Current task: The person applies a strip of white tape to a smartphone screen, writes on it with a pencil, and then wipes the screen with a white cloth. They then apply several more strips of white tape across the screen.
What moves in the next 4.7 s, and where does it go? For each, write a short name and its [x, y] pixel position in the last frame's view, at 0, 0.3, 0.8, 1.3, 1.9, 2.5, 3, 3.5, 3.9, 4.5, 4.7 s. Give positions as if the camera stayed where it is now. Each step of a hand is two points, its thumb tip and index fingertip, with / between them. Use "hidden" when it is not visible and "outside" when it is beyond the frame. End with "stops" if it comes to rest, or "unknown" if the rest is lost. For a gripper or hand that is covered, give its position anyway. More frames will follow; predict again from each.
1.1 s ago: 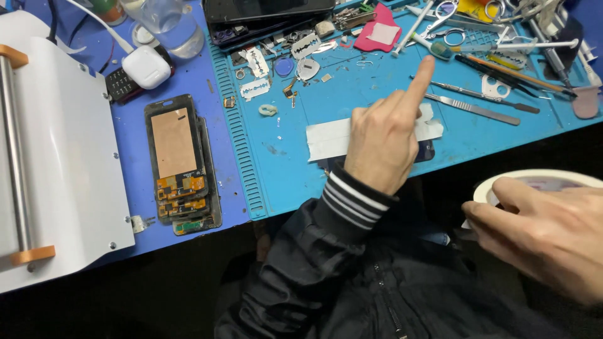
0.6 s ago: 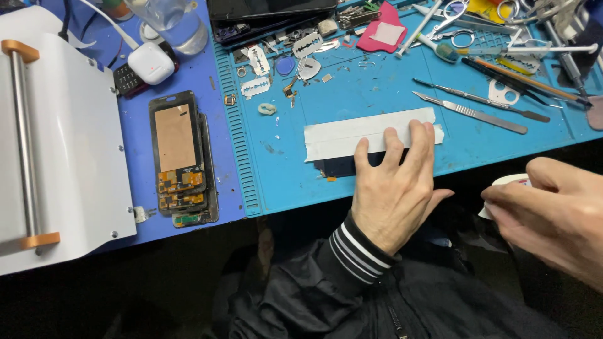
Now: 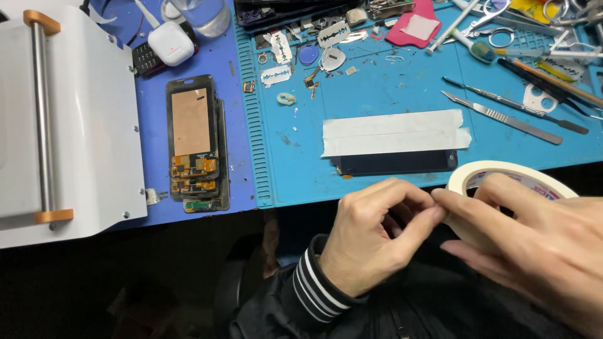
roll of white masking tape: [509, 193] [463, 213] [536, 167] [511, 169] [507, 173] [504, 174] [501, 175] [503, 174] [504, 174] hidden hidden
strip of white masking tape: hidden [413, 209] [408, 178] [402, 175] [401, 177] [400, 178] [400, 177] [400, 176] [401, 176] [403, 169] [403, 169]
left hand: [441, 211]/[431, 216] [397, 198]/[387, 210] [330, 170]/[323, 186] [330, 169]/[323, 185] [329, 170]/[321, 185] [330, 171]/[322, 186] [329, 170]/[321, 186] [329, 169]/[320, 184] [330, 171]/[321, 185] [325, 165]/[317, 175] [311, 162]/[310, 160]
right hand: [455, 241]/[443, 186] [433, 243]/[431, 152] [521, 212]/[483, 173] [497, 194]/[457, 165] [494, 199]/[453, 166] [489, 200]/[452, 169] [491, 202]/[448, 169] [495, 199]/[452, 170] [502, 194]/[452, 168] [507, 195]/[451, 157] [503, 190]/[453, 158]

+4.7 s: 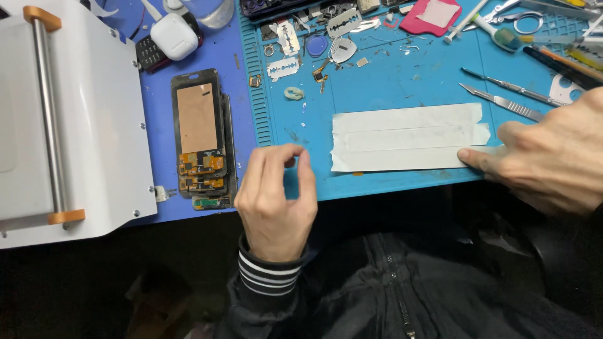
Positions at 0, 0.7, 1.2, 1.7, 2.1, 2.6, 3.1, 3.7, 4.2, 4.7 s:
roll of white masking tape: hidden hidden hidden hidden hidden outside outside outside [602, 214] [586, 268]
strip of white masking tape: [409, 159] [413, 160] [420, 155] [418, 153] [416, 153] [410, 140] [418, 136] [416, 134] [417, 145] [417, 145]
left hand: [309, 156]/[307, 154] [494, 220]/[467, 142] [473, 177]/[484, 139] [474, 176]/[491, 136] [488, 205]/[476, 131] [493, 131]/[488, 128] [501, 126]/[495, 127] [495, 131]/[501, 128] [500, 127]/[506, 126] [584, 300]/outside
right hand: [515, 182]/[462, 148] [500, 167]/[472, 150] [511, 136]/[543, 150] [504, 131]/[538, 140] [509, 133]/[536, 141] [520, 129]/[527, 140] [528, 123]/[538, 124] [536, 132]/[527, 146] [521, 227]/[492, 200] [577, 228]/[578, 197]

